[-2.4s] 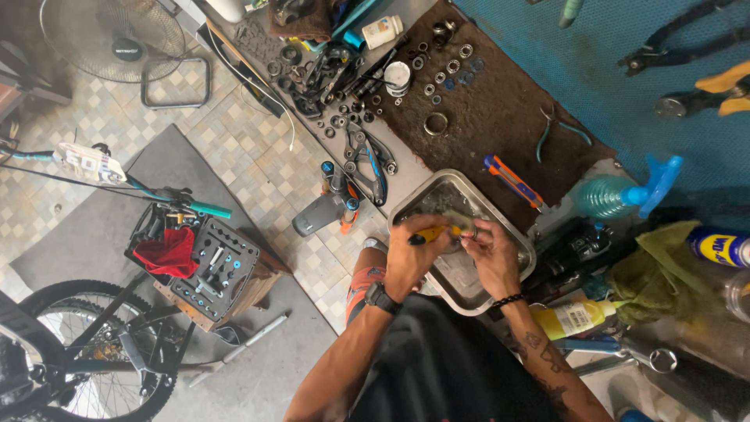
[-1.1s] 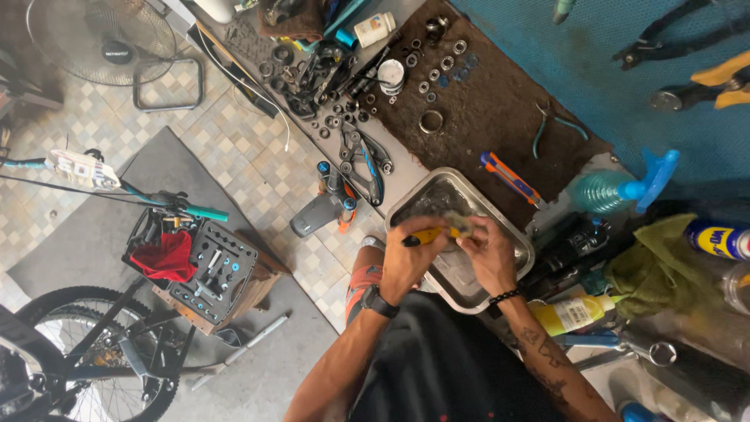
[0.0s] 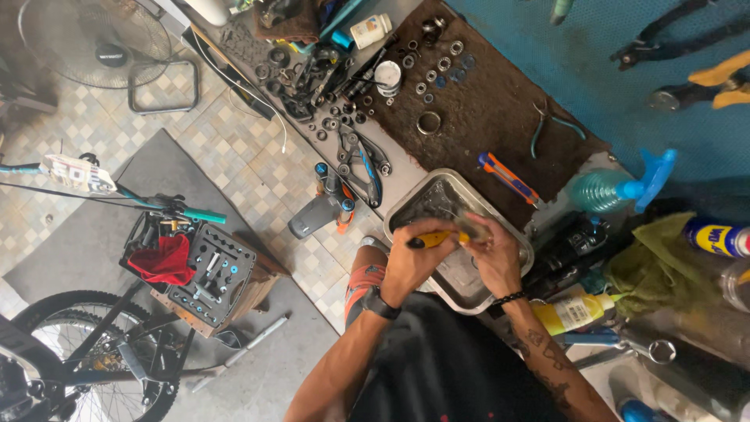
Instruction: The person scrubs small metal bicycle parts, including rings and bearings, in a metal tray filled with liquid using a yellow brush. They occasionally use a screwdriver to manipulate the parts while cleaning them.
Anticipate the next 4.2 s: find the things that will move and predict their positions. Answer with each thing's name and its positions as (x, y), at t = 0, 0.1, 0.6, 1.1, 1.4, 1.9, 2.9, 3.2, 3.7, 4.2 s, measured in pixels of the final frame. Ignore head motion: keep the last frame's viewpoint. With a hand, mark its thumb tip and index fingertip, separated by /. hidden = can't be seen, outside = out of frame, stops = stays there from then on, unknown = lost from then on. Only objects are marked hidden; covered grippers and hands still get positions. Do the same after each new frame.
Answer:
yellow brush: (436, 238) (434, 234) (426, 225) (439, 239) (428, 229) (424, 226) (432, 234) (428, 228) (420, 232) (398, 228)
left hand: (450, 236)/(448, 223) (448, 235)/(447, 223) (437, 224)/(434, 213) (451, 238)/(451, 224) (442, 230)/(443, 219) (433, 223)/(430, 213) (446, 234)/(446, 222) (438, 228)/(436, 216) (431, 231)/(430, 216) (404, 228)/(402, 217)
right hand: (463, 244)/(469, 214) (461, 241)/(469, 213) (473, 232)/(479, 217) (467, 244)/(478, 218) (466, 241)/(474, 222) (473, 236)/(475, 219) (463, 244)/(470, 220) (475, 235)/(472, 218) (470, 234)/(471, 220) (445, 237)/(450, 225)

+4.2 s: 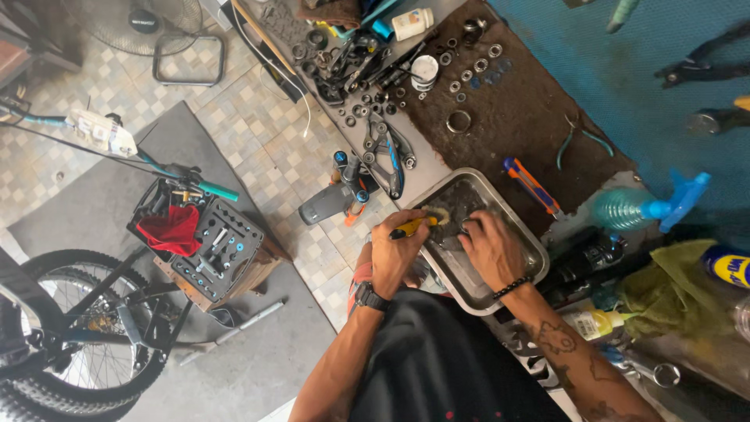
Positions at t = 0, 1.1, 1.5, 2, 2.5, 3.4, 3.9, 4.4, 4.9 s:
wide metal bearing ring: hidden hidden hidden hidden hidden (500, 205) (472, 271) (471, 273) (482, 98)
left hand: (424, 224)/(423, 214) (415, 225)/(412, 216) (416, 227)/(413, 218) (415, 228)/(414, 219) (414, 228)/(411, 219) (437, 232)/(432, 217) (423, 232)/(417, 219) stops
right hand: (462, 239)/(468, 228) (462, 227)/(462, 218) (458, 228)/(460, 222) (457, 233)/(463, 224) (465, 234)/(465, 224) (508, 215)/(512, 208) (477, 284)/(477, 274) (477, 288)/(477, 279) (481, 106)/(484, 99)

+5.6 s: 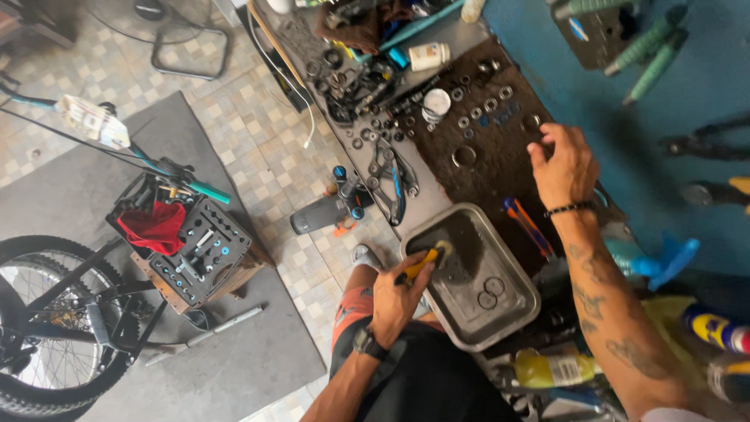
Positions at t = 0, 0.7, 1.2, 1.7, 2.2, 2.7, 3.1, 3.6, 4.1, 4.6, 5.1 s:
yellow brush: (424, 261) (460, 257) (462, 258) (467, 267) (457, 279) (455, 268) (450, 263) (459, 275) (452, 265) (449, 257) (421, 254)
thin dark metal ring: (486, 300) (494, 295) (475, 244) (479, 252) (486, 241) (485, 253) (476, 259) (474, 270) (469, 268) (470, 263) (481, 253)
left hand: (431, 266)/(424, 254) (466, 260)/(458, 251) (465, 263)/(463, 250) (475, 264)/(473, 250) (462, 277)/(462, 271) (459, 270)/(455, 257) (456, 263)/(457, 259) (463, 269)/(468, 259) (459, 269)/(464, 259) (454, 256)/(454, 248) (420, 248)/(427, 251)
right hand: (528, 150)/(538, 135) (495, 300)/(506, 287) (481, 251)/(478, 241) (484, 259)/(488, 243) (494, 248)/(497, 230) (496, 250)/(500, 241) (473, 264)/(477, 257) (462, 275)/(466, 269) (464, 275)/(468, 265) (472, 270)/(477, 258) (485, 260)/(490, 246)

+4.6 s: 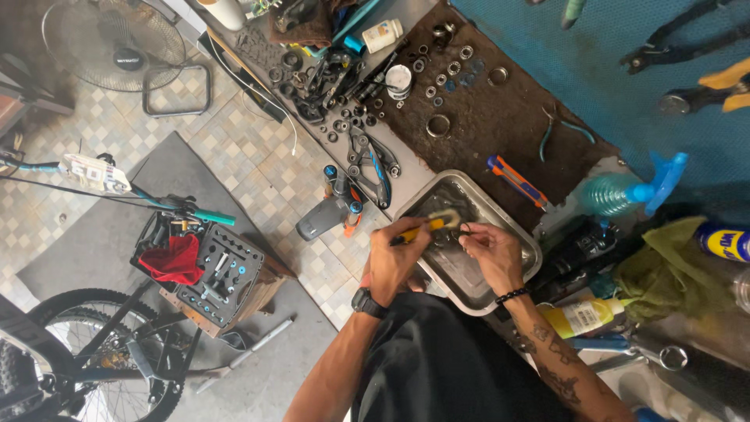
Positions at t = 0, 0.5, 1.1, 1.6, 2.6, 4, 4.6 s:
yellow brush: (425, 229) (404, 232) (473, 246) (434, 236) (434, 239) (438, 247) (435, 237)
thin dark metal ring: (462, 232) (468, 219) (500, 237) (471, 227) (473, 211) (472, 216) (475, 226)
left hand: (429, 226)/(429, 219) (400, 226)/(410, 228) (480, 258)/(482, 232) (446, 242)/(441, 228) (438, 238)/(432, 228) (441, 241)/(438, 232) (438, 236)/(438, 220)
right hand: (461, 238)/(465, 225) (470, 225)/(472, 210) (498, 221)/(492, 209) (480, 227)/(478, 214) (476, 215)/(475, 202) (483, 208)/(487, 194) (466, 226)/(466, 219)

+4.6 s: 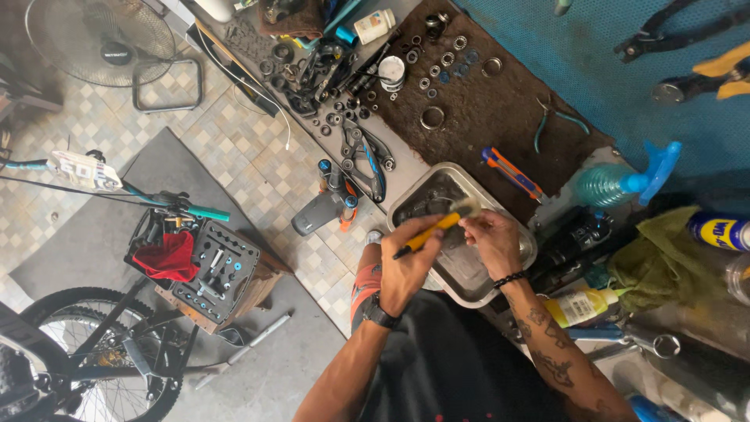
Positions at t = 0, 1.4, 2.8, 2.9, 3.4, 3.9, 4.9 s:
yellow brush: (431, 232) (427, 224) (416, 221) (418, 220) (405, 231) (395, 231) (432, 229)
thin dark metal ring: (470, 220) (462, 223) (463, 208) (462, 211) (486, 137) (499, 130) (463, 223)
left hand: (433, 232)/(434, 215) (424, 231)/(431, 218) (413, 218)/(421, 213) (416, 219)/(423, 212) (406, 234)/(407, 226) (397, 235)/(393, 223) (439, 237)/(437, 226)
right hand: (462, 221)/(462, 215) (462, 225)/(466, 214) (469, 206)/(466, 195) (467, 207)/(462, 196) (490, 136)/(489, 130) (498, 136)/(498, 123) (474, 227)/(471, 216)

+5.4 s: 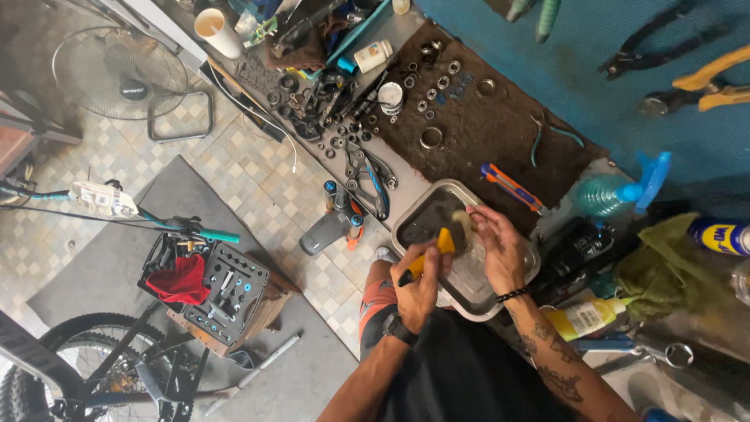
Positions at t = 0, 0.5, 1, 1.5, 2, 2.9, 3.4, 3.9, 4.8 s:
yellow brush: (432, 252) (429, 237) (433, 245) (440, 254) (431, 238) (421, 238) (438, 245) (439, 250) (428, 247)
thin dark metal ring: (472, 216) (468, 223) (464, 242) (471, 252) (471, 233) (471, 234) (472, 231) (474, 220) (468, 242)
left hand: (438, 248)/(443, 242) (433, 242)/(429, 231) (438, 256)/(442, 239) (440, 256)/(447, 238) (431, 244)/(438, 233) (422, 237)/(424, 228) (439, 247)/(438, 234) (439, 251)/(445, 244) (439, 250)/(439, 233)
right hand: (481, 222)/(477, 207) (475, 223)/(478, 215) (462, 248)/(461, 246) (461, 252)/(459, 243) (467, 242)/(465, 229) (478, 233)/(479, 219) (481, 230)/(479, 217) (480, 223)/(479, 210) (464, 247)/(465, 239)

